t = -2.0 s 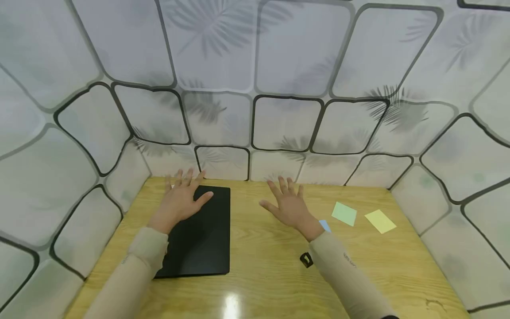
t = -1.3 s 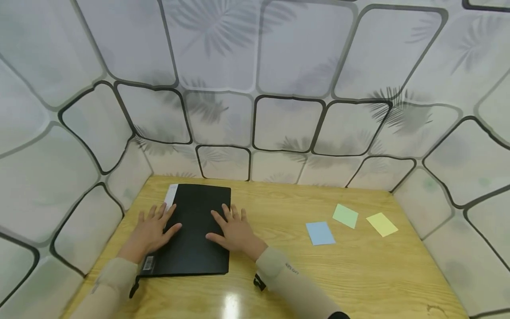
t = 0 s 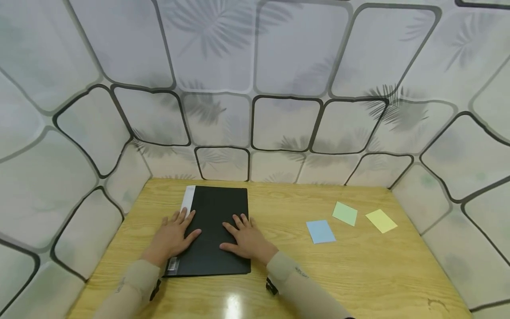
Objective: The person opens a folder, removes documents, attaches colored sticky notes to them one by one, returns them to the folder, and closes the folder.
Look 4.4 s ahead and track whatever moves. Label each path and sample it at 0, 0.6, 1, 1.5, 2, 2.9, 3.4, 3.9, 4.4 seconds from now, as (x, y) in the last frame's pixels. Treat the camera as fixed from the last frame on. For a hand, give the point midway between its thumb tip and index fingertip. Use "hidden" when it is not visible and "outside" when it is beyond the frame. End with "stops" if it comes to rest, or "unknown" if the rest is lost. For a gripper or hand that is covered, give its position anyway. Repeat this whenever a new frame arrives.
black folder: (212, 229) (245, 225) (261, 226) (265, 225) (264, 224) (264, 224) (264, 223) (263, 218) (253, 211)
right hand: (222, 233) (252, 228) (266, 226) unknown

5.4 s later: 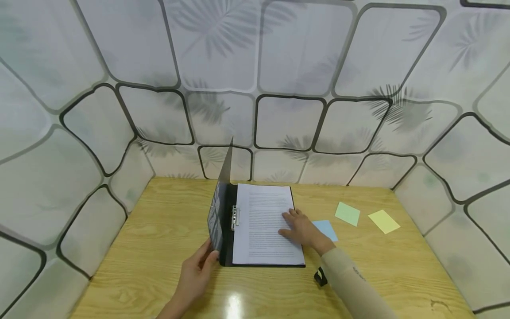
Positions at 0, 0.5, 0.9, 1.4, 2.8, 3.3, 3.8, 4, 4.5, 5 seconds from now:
black folder: (225, 217) (216, 216) (216, 217) (217, 218) (220, 217) (225, 204) (225, 204) (225, 204) (223, 197) (223, 196)
left hand: (215, 244) (206, 253) (202, 256) (196, 260) (182, 243) (211, 223) (230, 216) (233, 215) stops

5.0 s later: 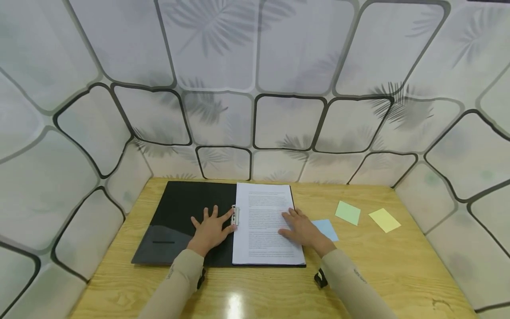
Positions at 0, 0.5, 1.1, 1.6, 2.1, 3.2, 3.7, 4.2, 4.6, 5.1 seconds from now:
black folder: (222, 204) (222, 205) (224, 202) (224, 199) (224, 199) (219, 222) (217, 221) (201, 220) (183, 218) (166, 219)
stack of printed documents: (266, 223) (266, 223) (266, 223) (267, 223) (266, 223) (271, 224) (271, 224) (271, 225) (273, 224) (278, 223)
left hand: (235, 217) (233, 213) (233, 212) (234, 209) (235, 210) (174, 201) (159, 200) (145, 183) (125, 176) (110, 175)
right hand: (281, 221) (280, 220) (246, 249) (245, 250) (235, 252) (235, 258) (235, 259) (235, 259) (237, 258) (242, 256)

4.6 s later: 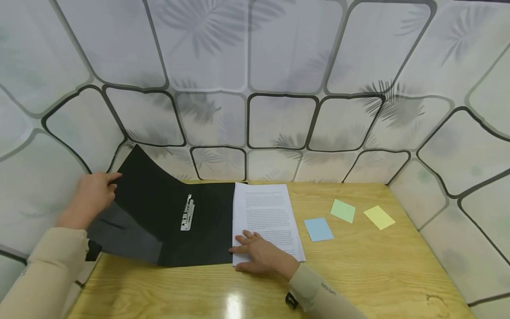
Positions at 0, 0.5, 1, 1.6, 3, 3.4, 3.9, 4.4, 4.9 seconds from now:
black folder: (177, 219) (160, 220) (157, 219) (150, 221) stops
blue sticky note pad: (318, 229) (318, 229) (318, 229) (318, 229) (316, 225) (316, 229) (300, 224) (265, 235) (253, 233)
left hand: (118, 178) (103, 177) (104, 176) (198, 203) unknown
right hand: (232, 258) (238, 256) (238, 255) (261, 234) (320, 223) (324, 218) (306, 211) (267, 220) (255, 224)

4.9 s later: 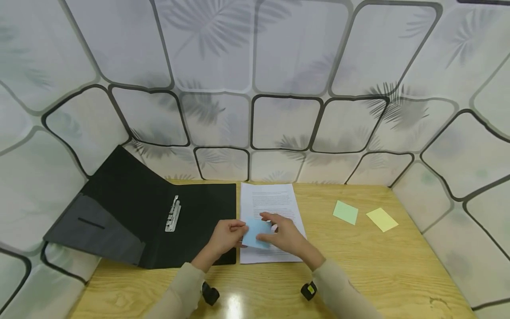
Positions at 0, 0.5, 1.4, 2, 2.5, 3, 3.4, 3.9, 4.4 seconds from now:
blue sticky note pad: (256, 233) (254, 232) (250, 229) (254, 232) (251, 237) (254, 235) (255, 241) (250, 243) (208, 252)
single blue sticky note: hidden hidden hidden (254, 226) (253, 225) (253, 220) (257, 219) (256, 217) (267, 210)
left hand: (249, 227) (246, 228) (242, 225) (245, 221) (247, 225) (247, 230) (248, 238) (242, 241) (199, 255)
right hand: (258, 225) (258, 233) (260, 231) (260, 229) (259, 227) (262, 220) (264, 218) (264, 217) (274, 210)

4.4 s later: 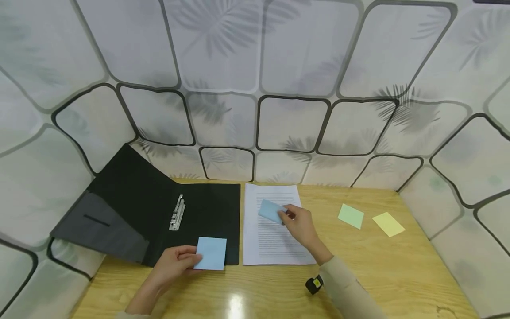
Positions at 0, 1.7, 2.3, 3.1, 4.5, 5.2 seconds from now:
blue sticky note pad: (211, 253) (157, 288) stops
single blue sticky note: (271, 212) (272, 213) (271, 214) (267, 217) (263, 228) (264, 229)
left hand: (203, 255) (148, 278) (224, 229) (258, 214) (258, 234) (259, 231)
right hand: (279, 211) (277, 212) (277, 213) (273, 214) (270, 223) (265, 223)

